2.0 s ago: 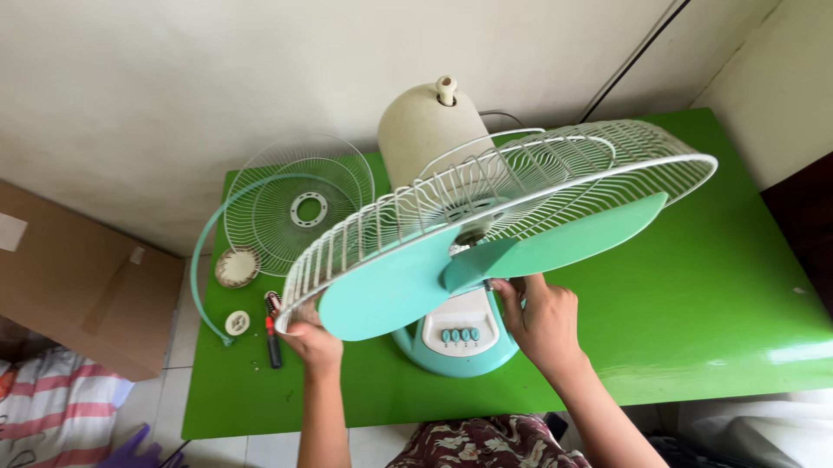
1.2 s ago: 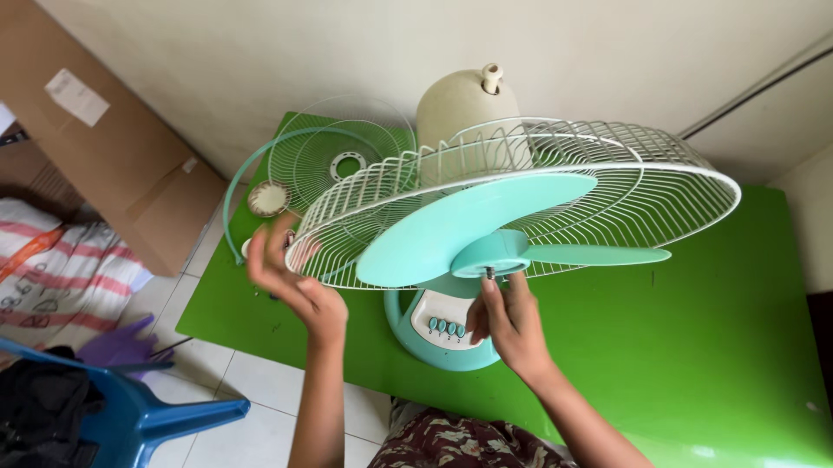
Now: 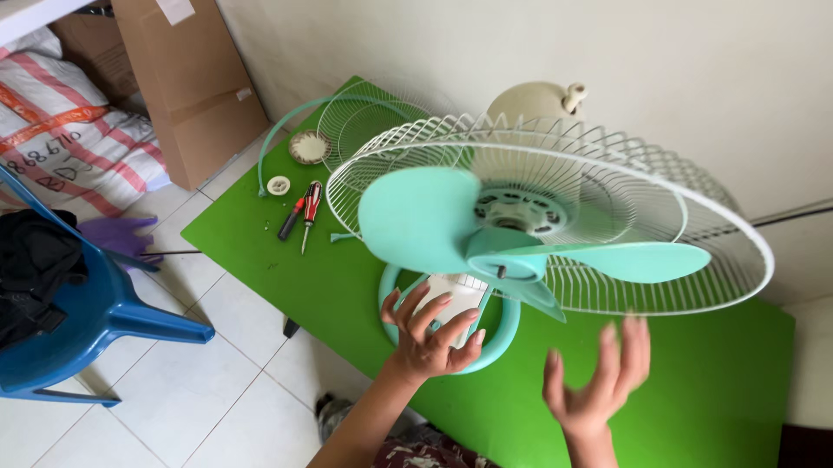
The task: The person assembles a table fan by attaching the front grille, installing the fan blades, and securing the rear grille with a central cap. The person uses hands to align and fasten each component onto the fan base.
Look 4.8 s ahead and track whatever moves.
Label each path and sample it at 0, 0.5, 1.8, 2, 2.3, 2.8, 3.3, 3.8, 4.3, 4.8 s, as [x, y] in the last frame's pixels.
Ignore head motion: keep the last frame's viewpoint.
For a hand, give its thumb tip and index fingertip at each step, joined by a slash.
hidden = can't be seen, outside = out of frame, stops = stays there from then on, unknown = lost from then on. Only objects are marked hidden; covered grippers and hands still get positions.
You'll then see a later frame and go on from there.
white round blade cap nut: [279, 186] [279, 186] [279, 186] [279, 186] [279, 186] [259, 199] [236, 190] [214, 236] [208, 321] [278, 347]
left hand: [480, 331]/[474, 311] [346, 339]/[333, 318] [172, 186]/[174, 164] [190, 187]/[198, 166] [232, 210]/[249, 186] [260, 216]/[273, 201] [240, 192]/[242, 198] [215, 234]/[220, 240] [202, 319]/[216, 317] [264, 342]/[286, 337]
right hand: [554, 347]/[599, 329] [396, 347]/[438, 335] [233, 206]/[244, 180] [237, 214]/[250, 189] [241, 221]/[264, 202] [248, 225]/[274, 211] [234, 209]/[258, 203] [215, 253]/[236, 249] [218, 334]/[242, 331] [289, 355]/[311, 357]

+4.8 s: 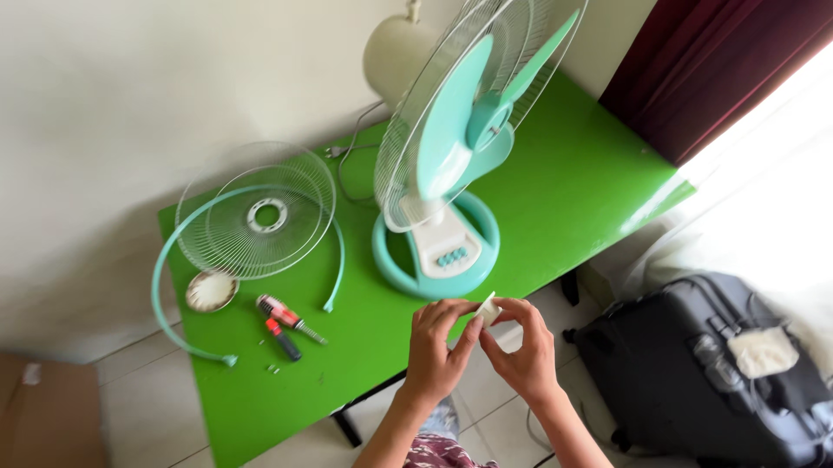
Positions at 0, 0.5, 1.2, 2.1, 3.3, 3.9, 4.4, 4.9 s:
turquoise three-blade fan propeller: [489, 121] [489, 121] [489, 121] [489, 121] [490, 93] [475, 109] stops
white round blade cap nut: [488, 311] [520, 171] [494, 127] [504, 114] [495, 118] [487, 126] [490, 123] [506, 100]
left hand: [479, 320]/[478, 307] [516, 180]/[514, 168] [499, 144]/[477, 134] [516, 117]/[523, 88] [500, 138]/[512, 116] [503, 137]/[518, 122] [488, 138]/[478, 144] [506, 121]/[491, 111]
right hand: [481, 329]/[499, 300] [509, 197]/[531, 163] [490, 153]/[500, 121] [516, 137]/[519, 116] [537, 56]/[558, 22] [537, 63]/[546, 43] [538, 70]/[548, 51] [540, 75]/[547, 65]

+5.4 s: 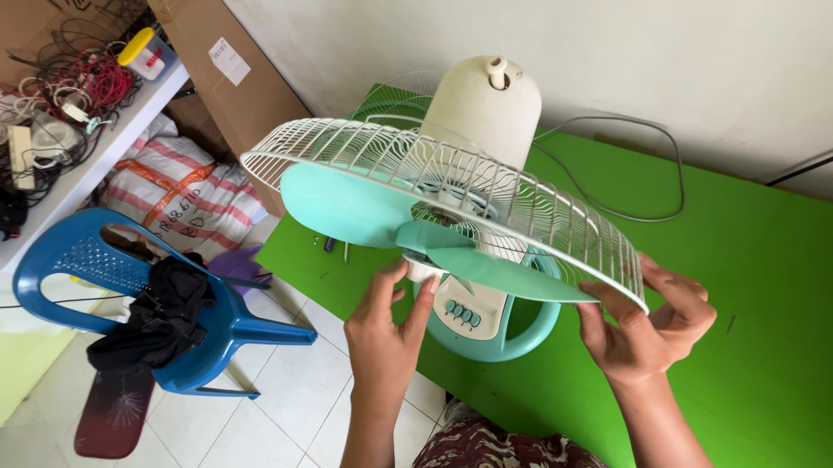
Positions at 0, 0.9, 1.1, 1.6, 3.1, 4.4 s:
turquoise three-blade fan propeller: [433, 242] [429, 247] [429, 246] [437, 254] [442, 259] [417, 239]
left hand: [431, 284]/[409, 270] [392, 264]/[433, 296] [414, 276]/[426, 281] [440, 293]/[413, 275] [412, 257]/[417, 226] [390, 231]/[395, 199]
right hand: [574, 294]/[594, 289] [575, 301]/[593, 298] [575, 294]/[594, 291] [593, 310]/[641, 323] [460, 278]/[465, 289] [539, 350]/[543, 347]

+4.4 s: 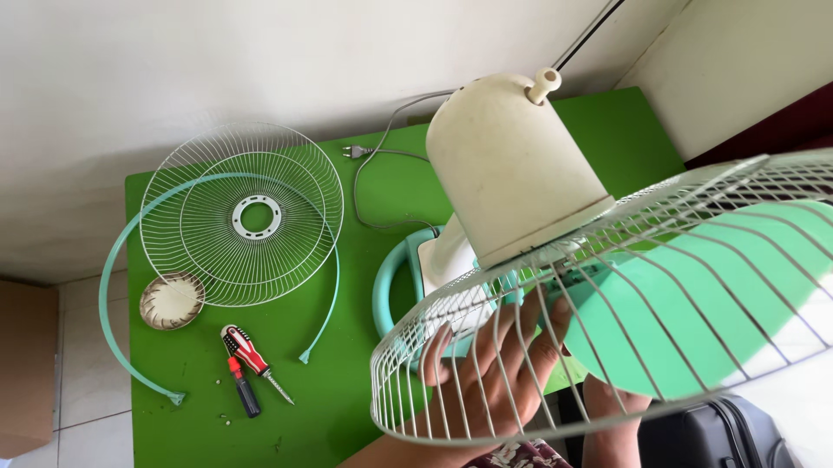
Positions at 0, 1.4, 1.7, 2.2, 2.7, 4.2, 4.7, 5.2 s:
turquoise three-blade fan propeller: [592, 325] [594, 315] [612, 305] [609, 309] [611, 314] [600, 316] [603, 308] [597, 317]
white round blade cap nut: hidden [597, 326] [611, 333] [609, 339] [589, 337] [584, 332] [604, 335] [595, 348]
left hand: [542, 340]/[560, 300] [567, 346]/[582, 318] [588, 351]/[589, 318] [609, 337]/[589, 325] [617, 338]/[588, 326] [562, 367]/[572, 331] [579, 358]/[574, 326] [596, 367]/[565, 326]
right hand: [607, 335]/[605, 330] [574, 342]/[622, 316] [597, 343]/[619, 340] [609, 354]/[635, 340] [582, 351]/[620, 331] [576, 344]/[610, 347] [591, 354]/[636, 334] [586, 364]/[627, 338]

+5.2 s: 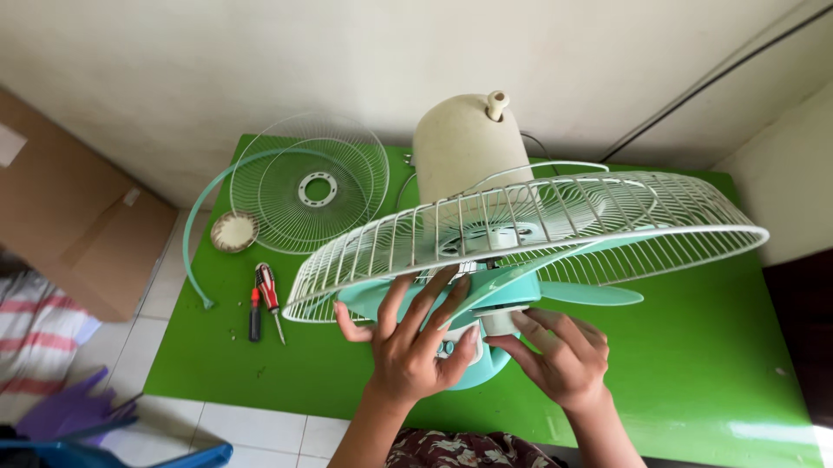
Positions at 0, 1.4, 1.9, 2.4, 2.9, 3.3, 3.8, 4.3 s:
turquoise three-blade fan propeller: [501, 289] [482, 283] [482, 289] [481, 299] [477, 299] [465, 300] [474, 301] [478, 306]
white round blade cap nut: [500, 321] [490, 318] [490, 326] [484, 331] [491, 335] [485, 337] [485, 334] [496, 344]
left hand: [477, 323]/[464, 281] [514, 316]/[475, 338] [517, 324]/[479, 342] [491, 326]/[487, 349] [497, 338]/[477, 332] [491, 343]/[510, 334] [533, 353]/[547, 349] [504, 348]/[488, 344]
right hand: [492, 336]/[524, 317] [642, 285]/[699, 253] [676, 273]/[686, 254] [674, 285]/[687, 273] [656, 284]/[680, 276] [655, 286]/[677, 270] [659, 287]/[678, 277] [661, 293]/[676, 277]

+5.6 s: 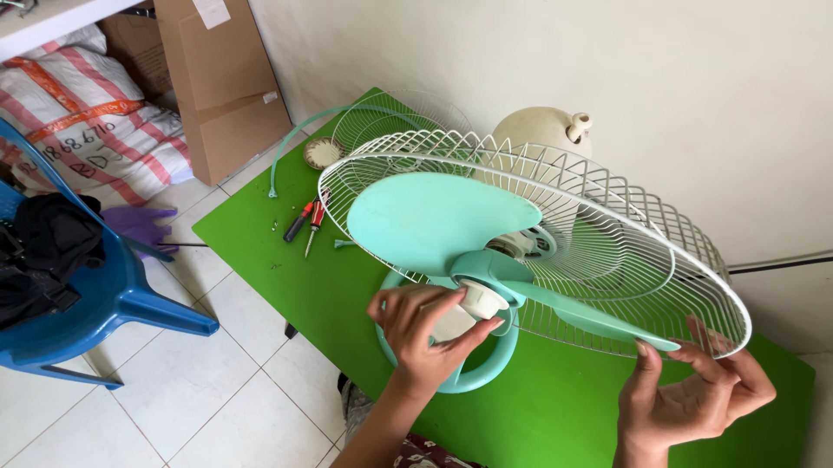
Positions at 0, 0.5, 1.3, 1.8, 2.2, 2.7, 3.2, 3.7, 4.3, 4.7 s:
turquoise three-blade fan propeller: [492, 276] [492, 274] [490, 279] [470, 280] [475, 267] [487, 264] [492, 260] stops
white round blade cap nut: [482, 300] [484, 297] [481, 293] [463, 305] [468, 290] [479, 287] [477, 278] [476, 279] [484, 272] [481, 273]
left hand: [496, 316]/[459, 293] [503, 330]/[511, 322] [476, 317]/[491, 318] [434, 304]/[423, 304] [439, 265]/[472, 246] [449, 259]/[483, 242] [453, 250]/[486, 240] [456, 249]/[487, 238] stops
right hand: [654, 339]/[682, 340] [650, 336]/[673, 340] [638, 334]/[680, 340] [451, 309]/[488, 307] [457, 295]/[480, 289] [459, 289]/[470, 282] [469, 281]/[467, 275] [467, 288]/[486, 279] [462, 278]/[496, 285] [455, 283]/[486, 287]

